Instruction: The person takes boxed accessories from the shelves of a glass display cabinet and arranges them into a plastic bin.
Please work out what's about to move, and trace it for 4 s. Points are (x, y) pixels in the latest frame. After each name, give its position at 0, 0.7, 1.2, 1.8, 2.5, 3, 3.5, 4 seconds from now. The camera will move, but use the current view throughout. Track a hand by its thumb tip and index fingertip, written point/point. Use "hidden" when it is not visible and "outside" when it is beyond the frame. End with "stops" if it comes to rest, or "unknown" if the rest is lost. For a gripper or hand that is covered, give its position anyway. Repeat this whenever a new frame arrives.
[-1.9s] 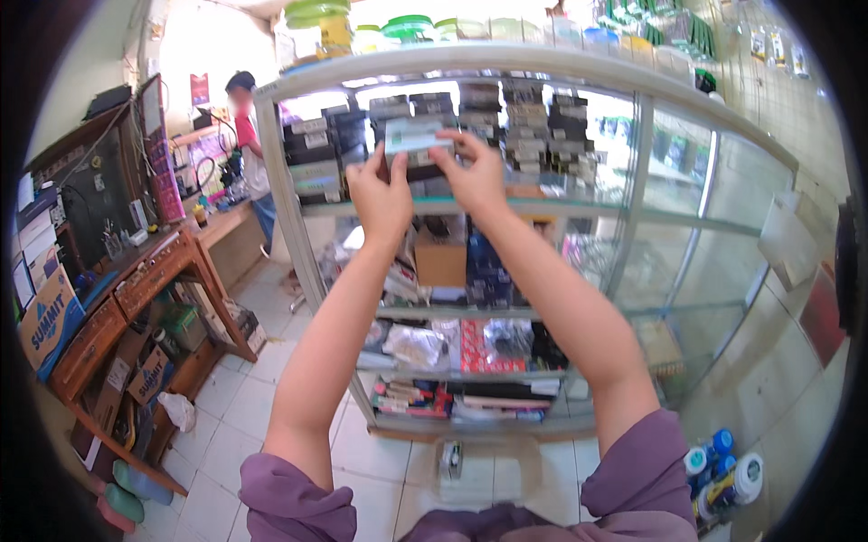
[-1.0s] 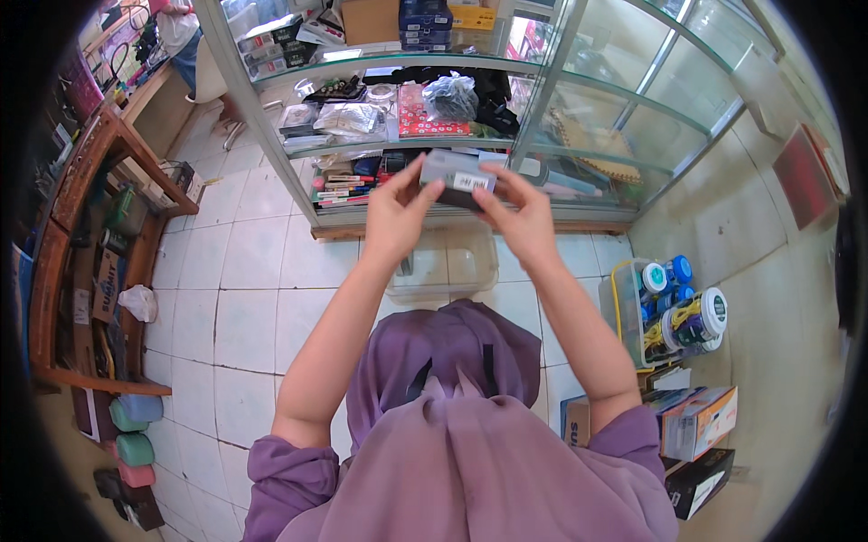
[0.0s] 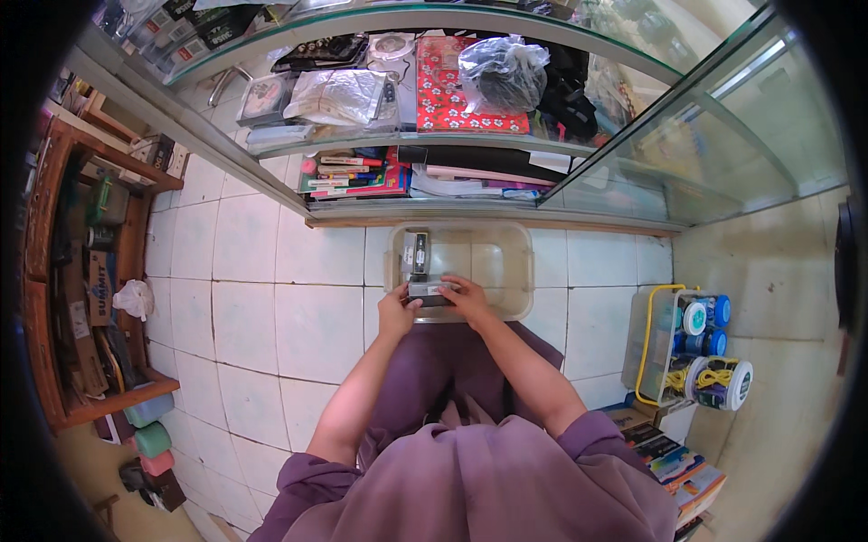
left hand: (419, 301)/(409, 282) (409, 297)/(408, 280) (417, 299)/(412, 281) (353, 219)/(324, 177) unknown
right hand: (438, 289)/(440, 279) (426, 278)/(431, 268) (436, 277)/(451, 264) (428, 208)/(441, 161) unknown

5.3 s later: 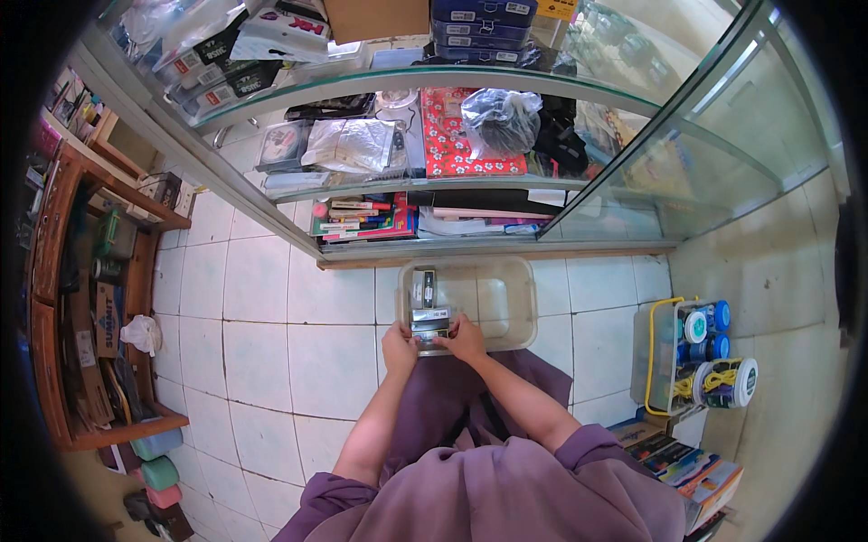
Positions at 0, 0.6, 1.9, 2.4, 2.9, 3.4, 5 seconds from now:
slim black box: hidden hidden hidden hidden outside (501, 334) (436, 289)

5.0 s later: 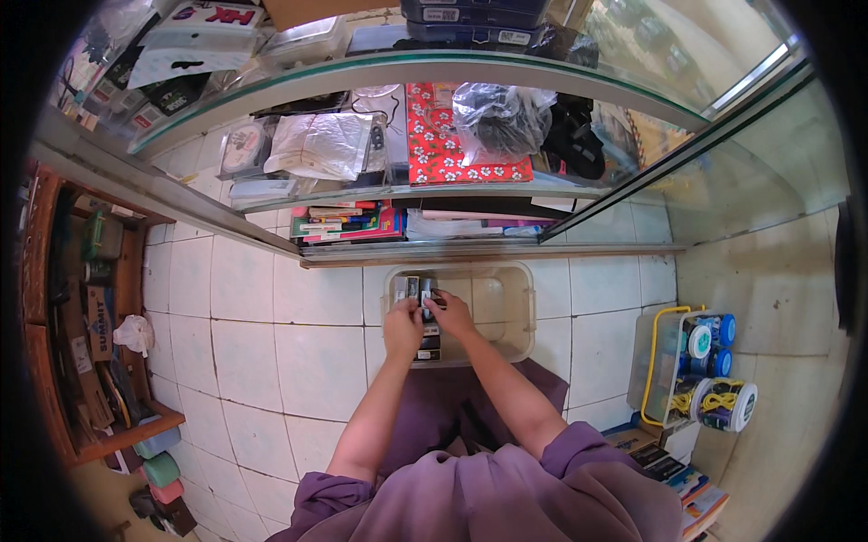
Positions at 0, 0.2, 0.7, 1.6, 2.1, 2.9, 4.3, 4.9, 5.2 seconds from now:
blue tempered glass box stack: hidden hidden hidden hidden hidden hidden hidden (538, 450) (537, 377)
left hand: (417, 310)/(416, 306) (409, 316)/(408, 313) (399, 335)/(398, 330) (422, 324)/(417, 315) (403, 328)/(397, 313) unknown
right hand: (424, 300)/(433, 292) (424, 300)/(435, 293) (431, 292)/(446, 284) (451, 285)/(457, 283) (455, 290)/(444, 278) unknown

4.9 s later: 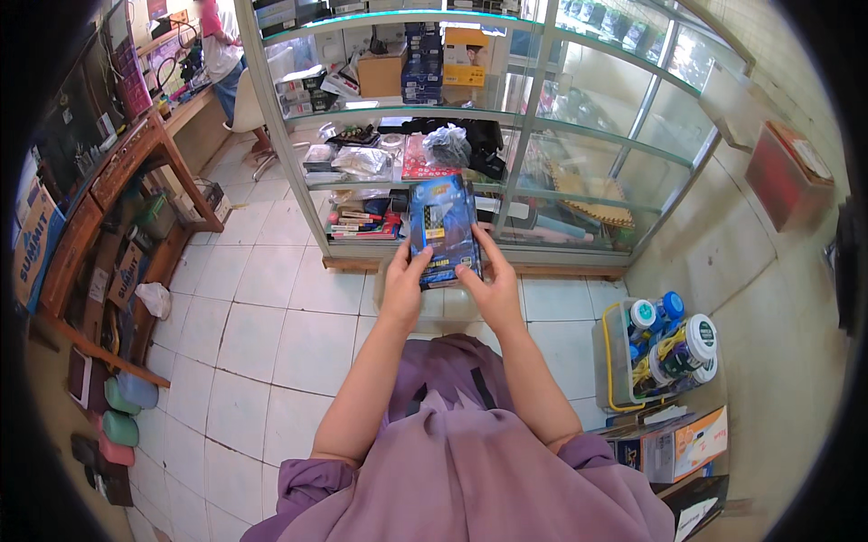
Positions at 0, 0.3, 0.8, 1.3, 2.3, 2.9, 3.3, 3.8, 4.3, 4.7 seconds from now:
blue tempered glass box stack: (443, 229) (464, 262) (440, 287) (427, 284) (425, 280) stops
left hand: (427, 248)/(427, 234) (450, 275)/(454, 273) (443, 294)/(443, 301) (427, 298)/(434, 308) (417, 291)/(431, 303) (418, 289)/(431, 302) (418, 286)/(429, 302) (408, 291)/(416, 306) (406, 264)/(407, 270) (343, 132)/(333, 117)
right hand: (460, 267)/(479, 229) (462, 284)/(484, 260) (443, 288)/(455, 283) (418, 281)/(438, 279) (422, 287)/(436, 286) (419, 286)/(435, 288) (424, 286)/(441, 286) (430, 280)/(443, 286) (432, 255)/(431, 256) (397, 144)/(400, 132)

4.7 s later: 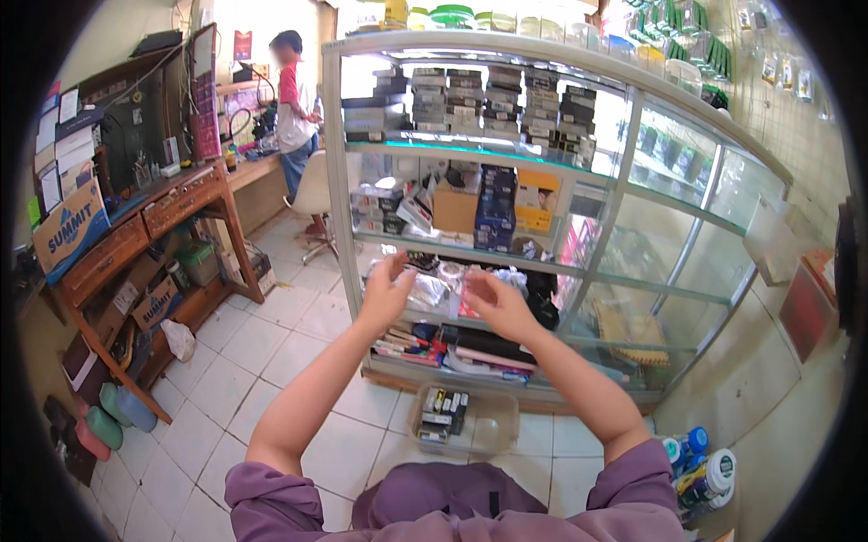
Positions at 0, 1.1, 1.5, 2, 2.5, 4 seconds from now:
dark grey box stack: (370, 111) (367, 123) (388, 111) (443, 183) (489, 358) (473, 417)
left hand: (413, 272)/(404, 252) (370, 123)/(336, 114) (378, 109)/(362, 110) (423, 193)/(419, 171) (467, 367)/(473, 353) (462, 428)/(470, 433)
right hand: (466, 297)/(469, 282) (383, 117)/(393, 98) (399, 102)/(408, 99) (475, 197)/(483, 183) (504, 381)/(533, 353) (463, 412)/(476, 414)

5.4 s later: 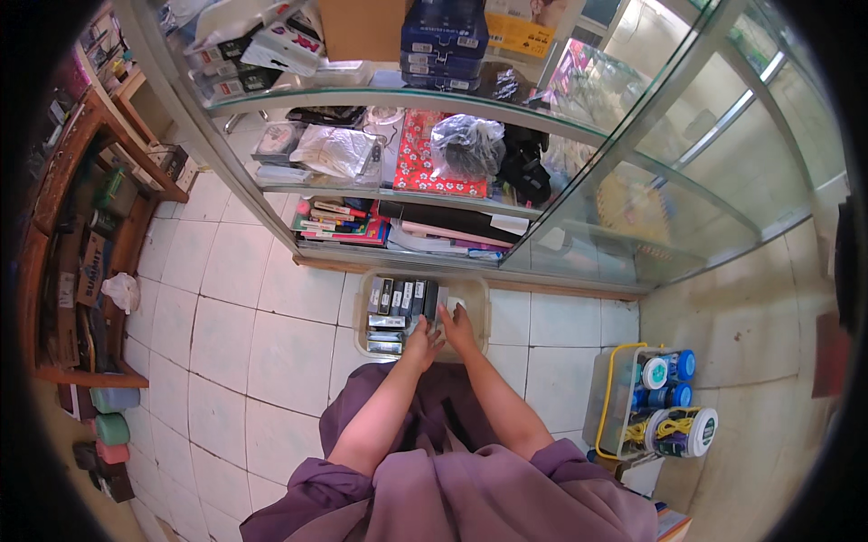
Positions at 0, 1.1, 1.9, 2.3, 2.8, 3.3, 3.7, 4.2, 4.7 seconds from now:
white and black box stack: hidden hidden outside outside hidden (479, 168) (516, 317) (479, 324) (455, 311)
left hand: (423, 315)/(429, 319) (162, 92)/(150, 66) outside outside unknown
right hand: (439, 307)/(459, 304) (286, 98)/(292, 56) outside outside unknown

